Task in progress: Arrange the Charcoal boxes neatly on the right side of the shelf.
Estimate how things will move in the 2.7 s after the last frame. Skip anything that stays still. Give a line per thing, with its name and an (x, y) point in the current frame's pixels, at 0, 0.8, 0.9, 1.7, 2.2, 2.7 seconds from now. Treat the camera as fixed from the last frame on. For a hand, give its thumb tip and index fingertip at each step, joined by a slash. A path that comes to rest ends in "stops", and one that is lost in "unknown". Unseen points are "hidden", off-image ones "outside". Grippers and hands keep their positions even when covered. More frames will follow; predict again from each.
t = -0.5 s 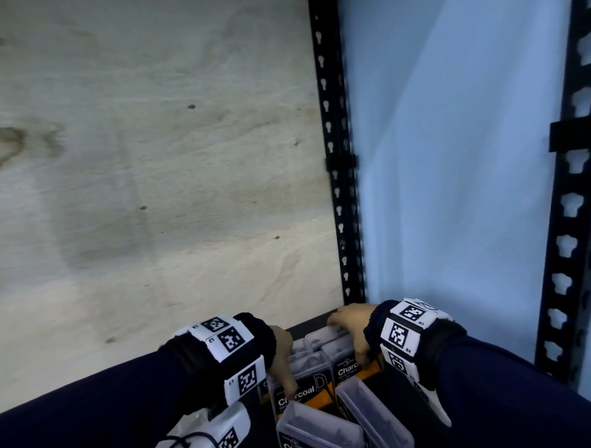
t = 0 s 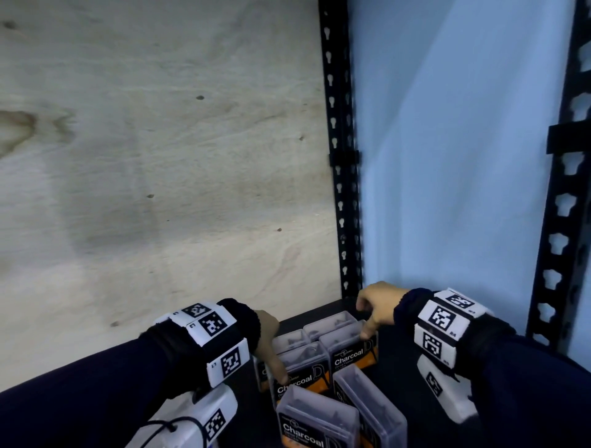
Charcoal box, clear case with black and orange label: (317, 425) (317, 425) (317, 425) (320, 423) (309, 389) (307, 390)
Charcoal box, clear case with black and orange label: (369, 409) (369, 409) (369, 409) (379, 384) (356, 361) (354, 368)
Charcoal box, clear case with black and orange label: (300, 376) (291, 382) (290, 382) (305, 367) stops
left hand: (286, 377)/(264, 350) (274, 375)/(265, 359) (273, 367)/(269, 349) (312, 435)/(299, 399) (286, 392)/(292, 361) (285, 397)/(291, 352)
right hand: (359, 335)/(355, 305) (355, 339)/(355, 323) (354, 336)/(351, 319) (395, 387)/(377, 362) (374, 362)/(347, 329) (366, 362)/(342, 334)

